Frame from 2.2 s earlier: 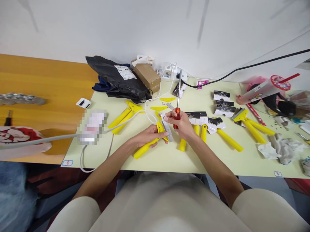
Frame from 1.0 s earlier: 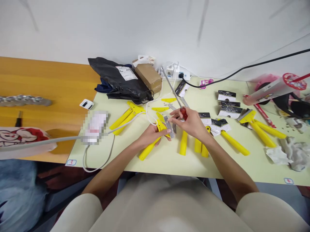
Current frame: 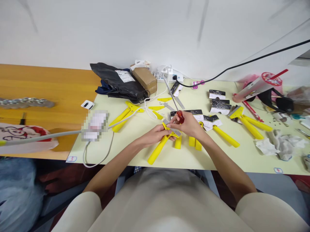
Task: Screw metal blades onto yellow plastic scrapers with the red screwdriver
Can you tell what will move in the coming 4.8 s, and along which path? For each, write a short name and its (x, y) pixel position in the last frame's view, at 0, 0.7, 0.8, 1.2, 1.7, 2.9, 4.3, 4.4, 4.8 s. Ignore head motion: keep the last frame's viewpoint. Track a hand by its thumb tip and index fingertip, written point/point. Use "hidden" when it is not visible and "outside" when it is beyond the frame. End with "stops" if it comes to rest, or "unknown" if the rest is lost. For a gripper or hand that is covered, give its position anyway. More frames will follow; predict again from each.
red-handled screwdriver: (177, 110) (156, 110) (154, 109) (167, 103) (191, 107) (181, 108) (172, 107) (172, 107) (177, 106)
yellow plastic scraper: (162, 145) (140, 147) (138, 148) (147, 142) (163, 139) (161, 138) (160, 138) (161, 139) (165, 138)
metal scraper blade: (171, 127) (139, 129) (138, 130) (146, 124) (164, 120) (161, 119) hidden hidden hidden
yellow blade clamp plate: (158, 115) (157, 115) (155, 115) (166, 116) (173, 120) (165, 119) (165, 124) stops
left hand: (175, 131)/(176, 134) (141, 130)/(143, 131) (140, 131)/(141, 132) (149, 127)/(149, 127) (168, 123)/(169, 123) (167, 123)/(169, 121) (169, 126)/(172, 123) stops
right hand: (168, 126)/(181, 121) (157, 120)/(162, 115) (156, 119)/(159, 115) (166, 114)/(173, 113) (176, 121)/(189, 117) (170, 119)/(180, 119) (166, 121)/(176, 116) (166, 121)/(176, 116) (170, 121)/(180, 116)

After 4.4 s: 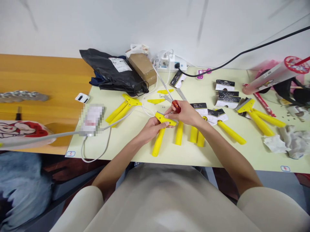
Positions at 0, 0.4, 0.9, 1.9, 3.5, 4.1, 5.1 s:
red-handled screwdriver: (173, 101) (178, 99) (193, 87) (163, 98) (158, 98) hidden (213, 97)
yellow plastic scraper: (160, 135) (164, 135) (156, 122) (142, 115) (152, 123) (156, 124) (185, 128)
metal scraper blade: hidden hidden (157, 101) hidden hidden hidden (186, 108)
yellow blade clamp plate: (165, 119) (168, 120) (157, 106) (141, 99) (150, 107) (157, 107) (187, 112)
left hand: (170, 122)/(172, 118) (172, 123)/(173, 119) (160, 107)/(162, 106) (143, 99)/(145, 100) (154, 107)/(155, 107) (160, 107)/(162, 105) (167, 107)/(166, 109)
right hand: (165, 117)/(177, 111) (169, 117)/(182, 111) (179, 99)/(194, 103) (167, 104)/(170, 103) (157, 106)/(162, 107) unknown

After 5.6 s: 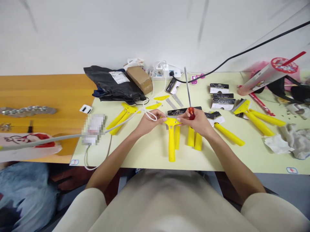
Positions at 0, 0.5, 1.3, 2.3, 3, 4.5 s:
red-handled screwdriver: (190, 105) (192, 104) (203, 106) (162, 95) (162, 93) (166, 96)
yellow plastic scraper: (171, 138) (171, 135) (169, 123) (133, 111) (146, 119) (151, 125)
metal scraper blade: (174, 114) (171, 115) (174, 108) (137, 88) (153, 97) (158, 103)
yellow blade clamp plate: (172, 121) (171, 118) (173, 112) (138, 93) (152, 102) (158, 107)
left hand: (168, 120)/(165, 118) (164, 118)/(162, 112) (169, 128)/(179, 115) (135, 106)/(133, 95) (150, 113)/(147, 106) (155, 119)/(154, 110)
right hand: (177, 119)/(190, 117) (177, 117)/(190, 116) (182, 115)/(196, 118) (163, 103)/(169, 102) (160, 103)/(166, 102) (166, 111)/(173, 106)

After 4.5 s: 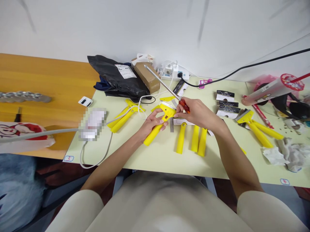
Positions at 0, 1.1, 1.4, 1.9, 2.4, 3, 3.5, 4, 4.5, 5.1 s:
red-handled screwdriver: (178, 99) (198, 102) (193, 102) (194, 103) (194, 98) (195, 100) (198, 99) (195, 98) stops
yellow blade clamp plate: (168, 110) (162, 107) (162, 107) (163, 108) (162, 108) (163, 108) (164, 109) (164, 109) (164, 108) (162, 107)
left hand: (164, 122)/(163, 112) (161, 116)/(157, 109) (161, 116)/(158, 109) (162, 117)/(159, 110) (161, 117)/(158, 109) (162, 117)/(159, 109) (163, 117)/(159, 110) (162, 117)/(158, 110) (162, 117)/(158, 110) (161, 116)/(156, 109)
right hand: (176, 115)/(184, 110) (203, 105)/(212, 93) (199, 107)/(206, 95) (198, 107)/(202, 96) (198, 100)/(206, 83) (200, 100)/(203, 84) (198, 103)/(205, 82) (199, 105)/(205, 82) (198, 105)/(206, 84) (196, 106)/(207, 87)

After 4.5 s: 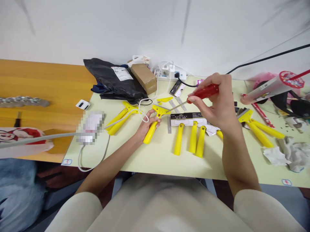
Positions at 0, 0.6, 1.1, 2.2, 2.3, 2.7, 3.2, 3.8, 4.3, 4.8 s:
red-handled screwdriver: (190, 100) (188, 100) (185, 99) (174, 87) (173, 88) (174, 87) (191, 87) (224, 86) (232, 85) (205, 117)
yellow plastic scraper: (154, 126) (152, 125) (152, 124) (140, 154) (140, 153) (140, 152) (144, 147) (149, 135) (149, 142) (147, 133)
metal scraper blade: (161, 106) (159, 105) (158, 105) (146, 130) (146, 129) (146, 129) (151, 126) (159, 117) (157, 124) (154, 127)
yellow blade clamp plate: (160, 110) (158, 108) (157, 109) (146, 134) (146, 133) (146, 133) (150, 129) (158, 120) (156, 127) (152, 129)
left hand: (159, 119)/(155, 111) (157, 117)/(152, 110) (157, 117)/(152, 110) (144, 144)/(140, 138) (144, 143)/(140, 138) (145, 142)/(141, 137) (149, 137)/(146, 132) (157, 127)/(151, 122) (155, 135)/(150, 130) (144, 141)/(153, 132)
right hand: (191, 107)/(198, 86) (189, 107)/(199, 89) (187, 107)/(195, 86) (178, 92)/(185, 79) (177, 93)/(184, 80) (179, 91)/(187, 78) (197, 92)/(218, 71) (226, 87)/(266, 65) (231, 87)/(270, 62) (210, 114)/(218, 116)

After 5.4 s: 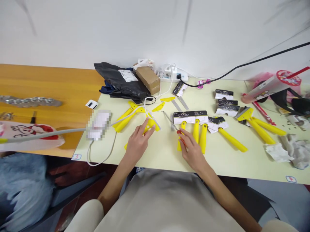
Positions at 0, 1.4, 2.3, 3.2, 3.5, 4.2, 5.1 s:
red-handled screwdriver: (178, 131) (148, 127) stops
yellow plastic scraper: (147, 129) (144, 138) (132, 152) (160, 129) (164, 131) (171, 145) (179, 138)
metal scraper blade: (155, 121) (151, 127) (137, 134) (150, 104) (157, 109) (171, 130) hidden
yellow blade clamp plate: (154, 124) (151, 130) (137, 138) (153, 109) (159, 114) (173, 134) hidden
black and white cardboard sleeve: (180, 89) (177, 91) (177, 87) (167, 154) (170, 153) (174, 145) (181, 121)
left hand: (144, 135)/(156, 127) (146, 139)/(143, 135) (136, 149)/(130, 145) (163, 125)/(147, 116) (166, 127)/(155, 123) (173, 135)/(165, 136) (179, 124)/(171, 114)
right hand: (182, 143)/(178, 133) (179, 94)/(174, 89) (177, 90)/(173, 86) (176, 158)/(170, 158) (182, 152)/(176, 153) (181, 145)/(174, 147) (185, 124)/(186, 115)

